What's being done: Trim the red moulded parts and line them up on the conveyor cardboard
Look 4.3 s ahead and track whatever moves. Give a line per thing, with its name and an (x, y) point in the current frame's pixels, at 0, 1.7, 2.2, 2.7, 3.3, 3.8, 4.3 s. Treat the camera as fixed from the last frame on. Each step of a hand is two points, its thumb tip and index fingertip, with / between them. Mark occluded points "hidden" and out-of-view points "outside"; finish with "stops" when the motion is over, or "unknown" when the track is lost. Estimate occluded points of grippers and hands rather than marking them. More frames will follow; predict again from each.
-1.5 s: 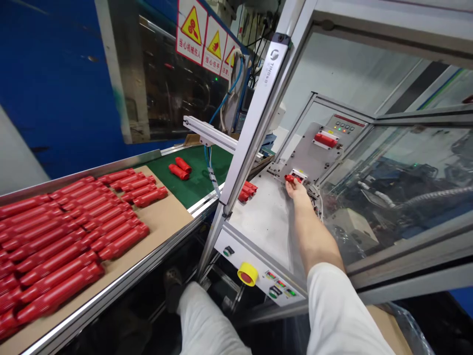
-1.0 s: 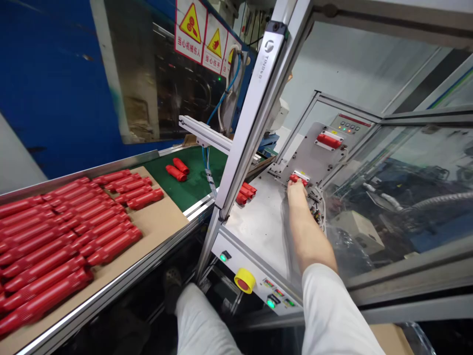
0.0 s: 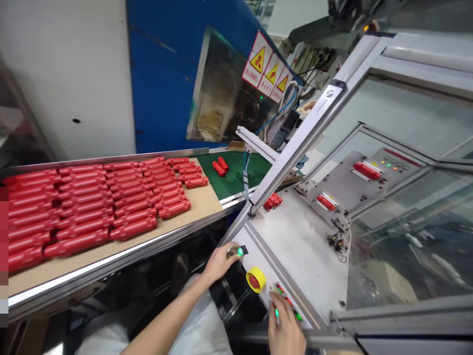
red moulded tube part: (218, 169) (218, 169) (221, 171) (180, 224) (141, 312) (124, 305) (126, 316)
small metal cutting nippers: (231, 252) (210, 302) (210, 292) (210, 281) (167, 304) (153, 321) (162, 291)
left hand: (240, 258)/(240, 250) (223, 288)/(217, 251) (223, 172)/(229, 174) (187, 238)/(171, 234) (119, 347)/(101, 314) (123, 326)/(83, 342) (126, 333)/(85, 354)
right hand: (273, 306)/(269, 294) (192, 331)/(197, 300) unknown

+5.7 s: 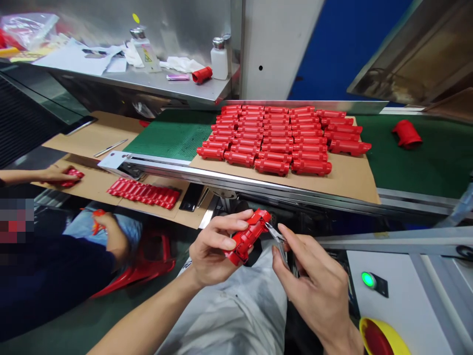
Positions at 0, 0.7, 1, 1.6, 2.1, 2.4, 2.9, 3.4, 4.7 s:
red moulded tube part: (248, 237) (245, 234) (246, 234) (246, 247) (247, 247) (248, 248) (251, 245) (253, 247) (253, 253)
small metal cutting nippers: (279, 241) (278, 243) (329, 258) (282, 253) (282, 252) (281, 251) (291, 253) (288, 254) (314, 267)
left hand: (251, 252)/(233, 248) (249, 253)/(230, 237) (249, 252)/(230, 233) (251, 266)/(232, 251) (249, 271)/(230, 254) (249, 272)/(232, 256) (253, 268)/(235, 249) (253, 272)/(235, 253) (257, 265)/(269, 243)
right hand: (281, 252)/(280, 227) (275, 248)/(273, 232) (296, 258)/(304, 239) (285, 259)/(287, 233) (284, 262)/(282, 235) (285, 260)/(282, 237) (281, 257)/(282, 239) (287, 261)/(290, 233) (292, 262)/(284, 260)

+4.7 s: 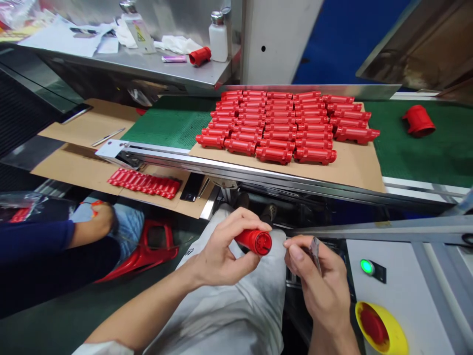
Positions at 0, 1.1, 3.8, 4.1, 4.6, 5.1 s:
red moulded tube part: (254, 240) (247, 250) hidden hidden hidden hidden
red moulded tube part: (418, 121) (418, 121) (360, 177) (212, 207) (191, 226) (205, 221)
small metal cutting nippers: (315, 253) (295, 254) (312, 243) (281, 217) (213, 205) (228, 205)
left hand: (258, 251)/(271, 229) (242, 261)/(265, 245) (367, 194)/(393, 154) (217, 221)/(230, 186) (200, 236)/(202, 179) (211, 228)/(213, 180)
right hand: (293, 249)/(285, 247) (270, 250)/(261, 239) (295, 233)/(284, 235) (257, 215)/(252, 217) (184, 209)/(182, 205) (202, 208)/(197, 208)

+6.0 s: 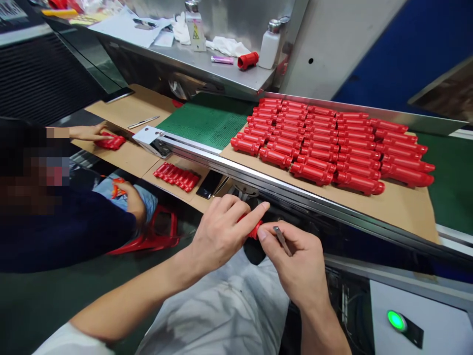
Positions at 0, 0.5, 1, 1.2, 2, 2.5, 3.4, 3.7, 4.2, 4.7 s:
red moulded tube part: (255, 229) (251, 226) (240, 224) (237, 221) (238, 237) (238, 238) (236, 240) (237, 236) (240, 234) (244, 246)
small metal cutting nippers: (282, 240) (310, 222) (298, 259) (294, 264) (271, 245) (269, 244) (267, 246) (266, 243) (320, 262) (278, 251)
left hand: (252, 222)/(266, 204) (249, 222)/(265, 207) (252, 237)/(240, 226) (250, 236)/(220, 228) (246, 253)/(224, 261) (244, 251)/(225, 263) (244, 251)/(227, 265) (245, 250)/(224, 261) (249, 250)/(225, 256) (253, 260)/(232, 272)
right hand: (259, 233)/(252, 232) (283, 228)/(282, 235) (277, 259)/(278, 232) (281, 258)/(275, 249) (272, 256)/(271, 227) (272, 255)/(271, 228) (270, 253)/(266, 227) (270, 249)/(266, 227) (294, 259)/(301, 238) (283, 263)/(280, 236)

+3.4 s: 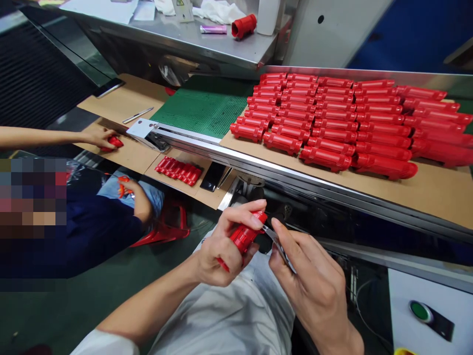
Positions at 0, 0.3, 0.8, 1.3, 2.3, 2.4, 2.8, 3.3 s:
red moulded tube part: (242, 238) (243, 234) (246, 232) (251, 246) (252, 246) (253, 246) (256, 254) (305, 249)
small metal cutting nippers: (277, 244) (276, 240) (341, 262) (290, 250) (337, 237) (315, 251) (293, 253) (350, 277)
left hand: (251, 250)/(234, 267) (253, 249)/(229, 263) (257, 250)/(230, 257) (262, 260)/(239, 277) (261, 257)/(242, 277) (261, 258)/(241, 277) (263, 262)/(253, 288) (312, 264)/(309, 248)
right hand: (280, 250)/(275, 224) (280, 246)/(275, 224) (308, 257)/(318, 235) (295, 262)/(292, 235) (318, 251)/(312, 226) (308, 259)/(310, 230) (297, 267)/(297, 238) (335, 287)/(342, 264)

